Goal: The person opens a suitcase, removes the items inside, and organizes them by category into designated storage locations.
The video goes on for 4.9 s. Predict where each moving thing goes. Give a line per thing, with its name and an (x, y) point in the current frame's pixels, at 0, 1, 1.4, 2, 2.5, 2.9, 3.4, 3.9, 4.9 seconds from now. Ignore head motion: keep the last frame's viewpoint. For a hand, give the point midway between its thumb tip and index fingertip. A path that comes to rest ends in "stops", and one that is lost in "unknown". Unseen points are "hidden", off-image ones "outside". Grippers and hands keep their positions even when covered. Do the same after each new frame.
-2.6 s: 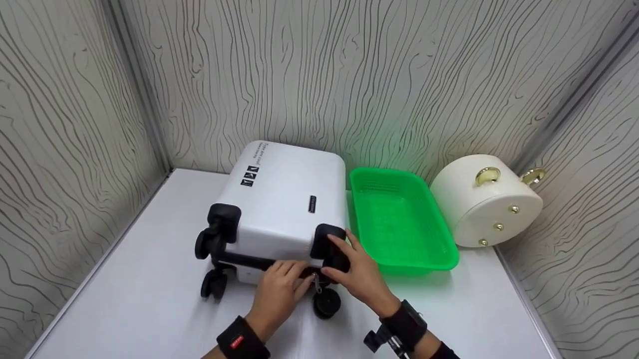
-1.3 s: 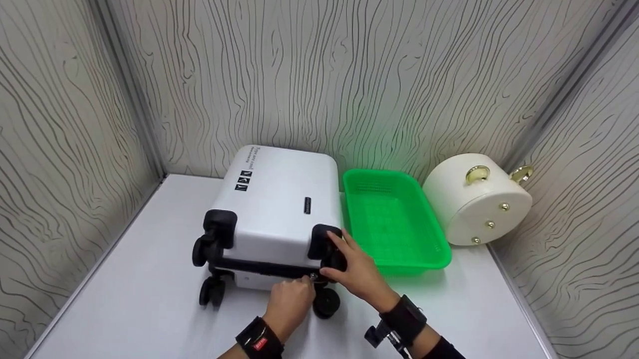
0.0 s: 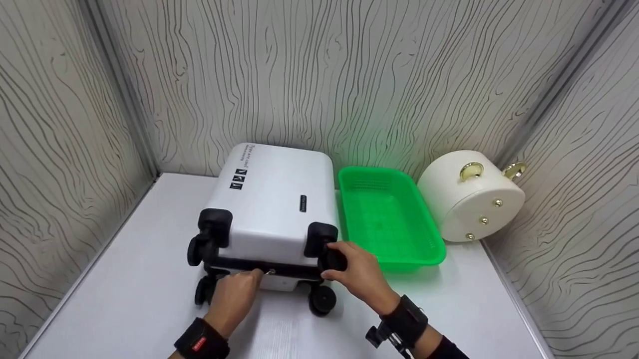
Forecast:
left hand: (262, 288) (196, 268) (198, 266) (200, 243) (204, 236) (202, 214) (305, 259) (342, 275) (341, 282)
right hand: (333, 268) (335, 269) (335, 268) (335, 270) (336, 269) (342, 270) (341, 280) (329, 299) (326, 307)

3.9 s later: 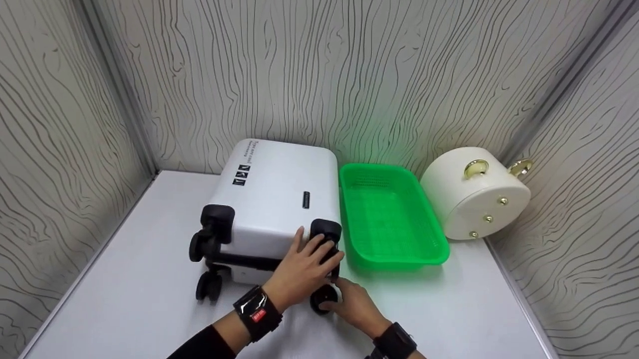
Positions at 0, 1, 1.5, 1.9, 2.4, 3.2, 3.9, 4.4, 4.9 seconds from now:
white hard-shell suitcase: (276, 216) (276, 217) (268, 211) (262, 205) (247, 213) (221, 205) (210, 217) stops
left hand: (344, 276) (344, 282) (336, 253) (293, 220) (206, 191) (67, 186) (57, 248) (79, 274) (116, 258)
right hand: (331, 299) (328, 307) (326, 304) (329, 303) (332, 289) (334, 271) stops

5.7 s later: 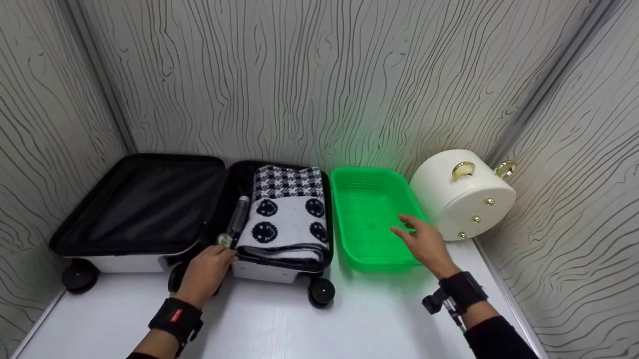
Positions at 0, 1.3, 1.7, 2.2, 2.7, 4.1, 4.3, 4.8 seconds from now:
cream drawer organizer with gold ears: (462, 194) (456, 193) (455, 194) (464, 207) (479, 228) (478, 298) (473, 300) (471, 301)
left hand: (245, 263) (244, 263) (244, 262) (244, 263) (244, 263) (279, 257) (333, 262) (439, 284)
right hand: (403, 230) (461, 173) (463, 176) (470, 189) (475, 202) (478, 234) (473, 237) (464, 237)

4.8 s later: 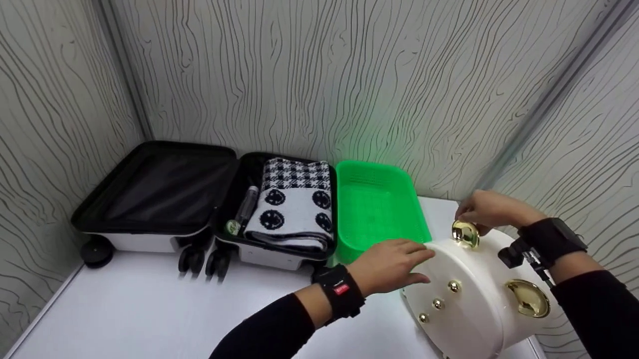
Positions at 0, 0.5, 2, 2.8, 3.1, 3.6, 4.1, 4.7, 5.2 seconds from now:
cream drawer organizer with gold ears: (469, 293) (467, 297) (403, 290) (400, 293) (400, 293) (400, 313) stops
left hand: (439, 274) (456, 291) (373, 315) (333, 277) (301, 259) (300, 258) (349, 280) (352, 293) (327, 289)
right hand: (465, 231) (452, 230) (453, 284) (449, 294) (449, 295) (453, 316) (451, 318) (451, 312) (451, 312)

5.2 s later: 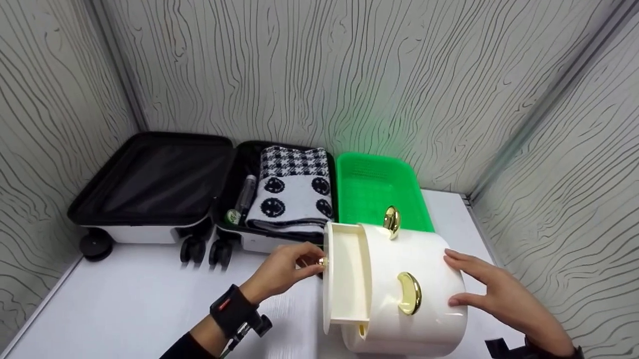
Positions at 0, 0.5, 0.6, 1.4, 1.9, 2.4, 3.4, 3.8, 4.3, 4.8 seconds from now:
clear bottle with white cap: (246, 192) (246, 192) (246, 192) (248, 184) (249, 179) (252, 176) (248, 148) (297, 161) (342, 244) (351, 271)
left hand: (334, 272) (312, 251) (301, 237) (261, 185) (256, 193) (257, 194) (243, 168) (288, 172) (336, 232) (355, 255)

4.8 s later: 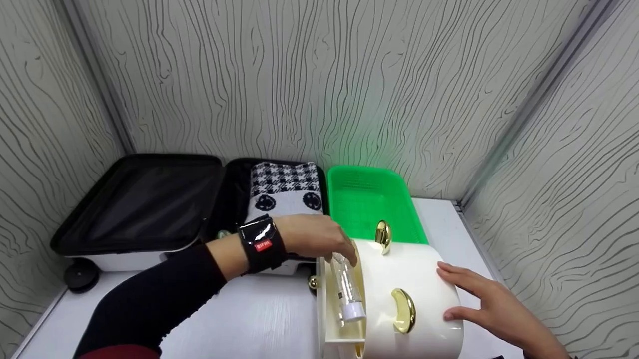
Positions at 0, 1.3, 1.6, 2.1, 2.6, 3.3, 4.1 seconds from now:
left hand: (350, 273) (330, 259) (320, 278) (331, 290) (354, 291) (352, 304) (326, 310)

